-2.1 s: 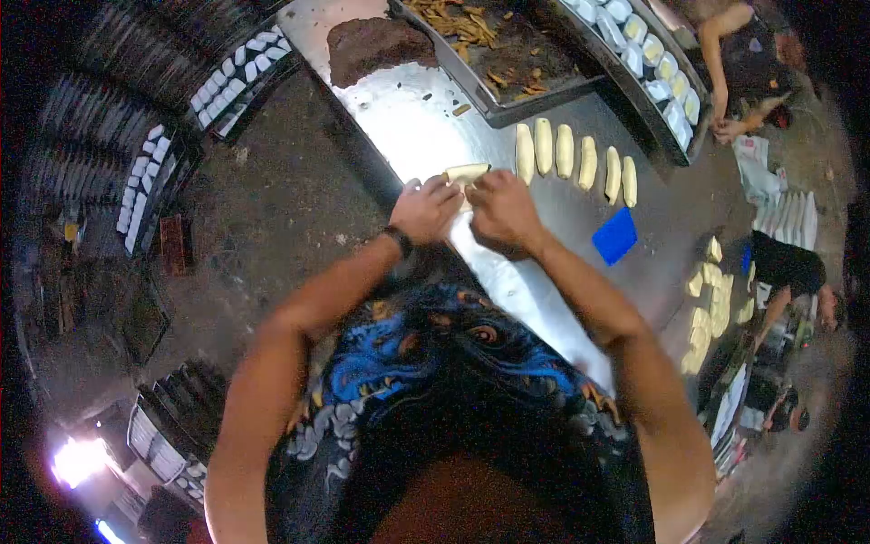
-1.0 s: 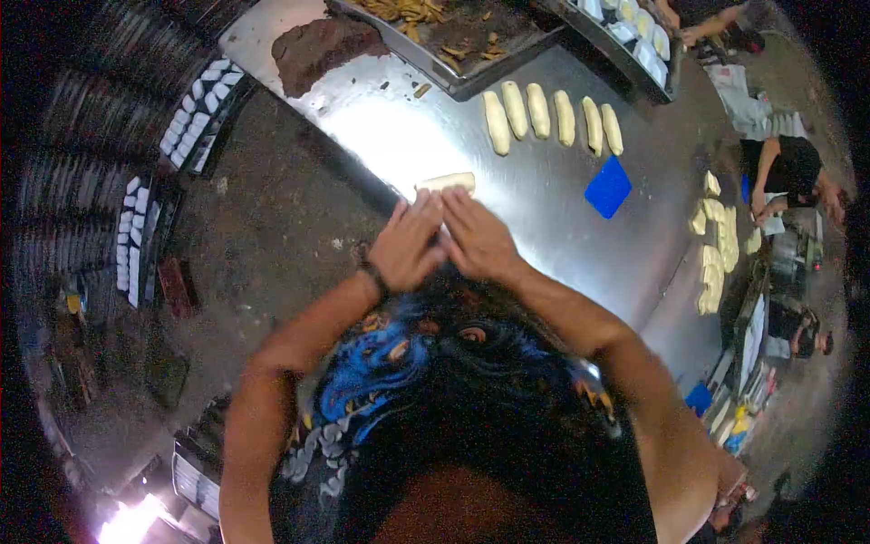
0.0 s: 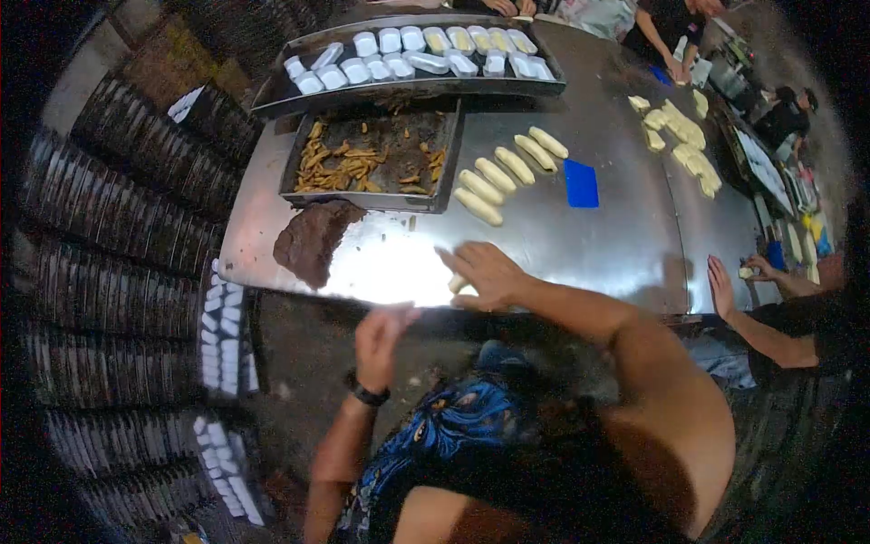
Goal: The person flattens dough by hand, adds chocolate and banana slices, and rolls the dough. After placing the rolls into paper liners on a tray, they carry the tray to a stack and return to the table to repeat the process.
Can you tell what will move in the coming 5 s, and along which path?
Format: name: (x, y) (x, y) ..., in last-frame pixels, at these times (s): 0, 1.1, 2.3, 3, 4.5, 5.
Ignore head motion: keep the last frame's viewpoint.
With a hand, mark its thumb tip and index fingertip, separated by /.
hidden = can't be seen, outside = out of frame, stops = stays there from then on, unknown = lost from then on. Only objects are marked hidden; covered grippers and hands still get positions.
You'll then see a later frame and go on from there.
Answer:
filled dough roll: (461, 280) (475, 203) stops
pale dough piece: (654, 139) (655, 142) (412, 175) (464, 273) (450, 264) (450, 264)
small lump of chocolate: hidden hidden hidden (317, 275) (441, 256) (441, 256)
left hand: (401, 318)/(410, 300) (613, 126)/(610, 156) (363, 314)/(395, 298) (478, 288)/(448, 254) (383, 268)/(380, 256) (382, 264)/(377, 255)
right hand: (457, 300)/(442, 255) (662, 151)/(662, 158) (455, 233)/(459, 225) (329, 285)/(318, 282) (379, 172)/(375, 172) (372, 145)/(363, 139)

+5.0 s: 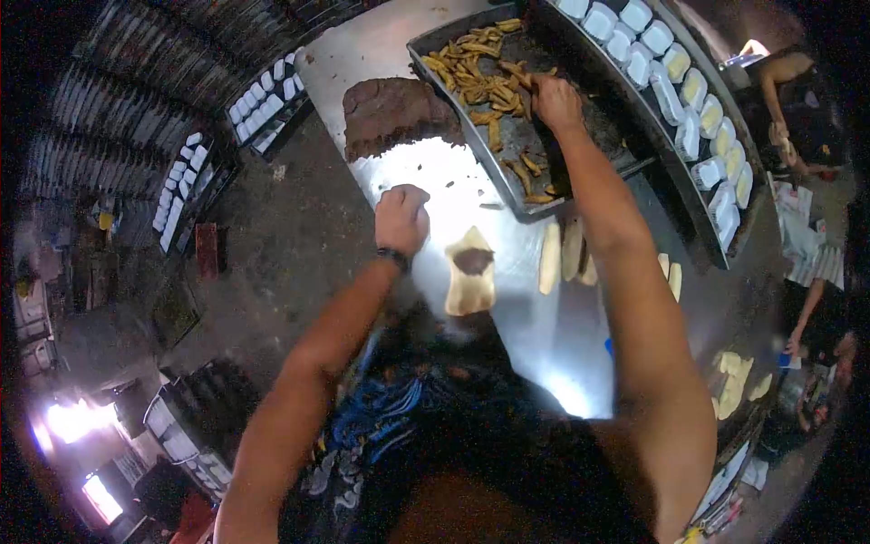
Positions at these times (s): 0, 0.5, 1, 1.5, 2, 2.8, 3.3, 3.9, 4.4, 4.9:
pale dough piece: (470, 275) (470, 275) (470, 275) (470, 275) (470, 275) (470, 276) (459, 293) (468, 296) (471, 308) (491, 300)
banana slice: (527, 80) (555, 99) (462, 247) (472, 256) (472, 256) hidden hidden hidden hidden hidden
banana slice: hidden hidden hidden hidden (540, 150) (468, 249) hidden hidden hidden hidden
left hand: (420, 209)/(424, 198) (420, 209)/(426, 200) (421, 215)/(424, 203) (450, 287)/(450, 261) (396, 280)/(391, 262) (454, 263)/(453, 255) (458, 299)/(453, 268) (470, 363)/(466, 317) (453, 377)/(461, 337) (312, 316)/(318, 308)
right hand: (537, 95)/(536, 81) (553, 115)/(557, 104) (488, 255)/(480, 244) (542, 150)/(537, 124) (545, 157)/(547, 145) (479, 244)/(471, 237) (477, 292)/(471, 271) (476, 350)/(469, 318) (469, 368)/(474, 337) (443, 337)/(452, 308)

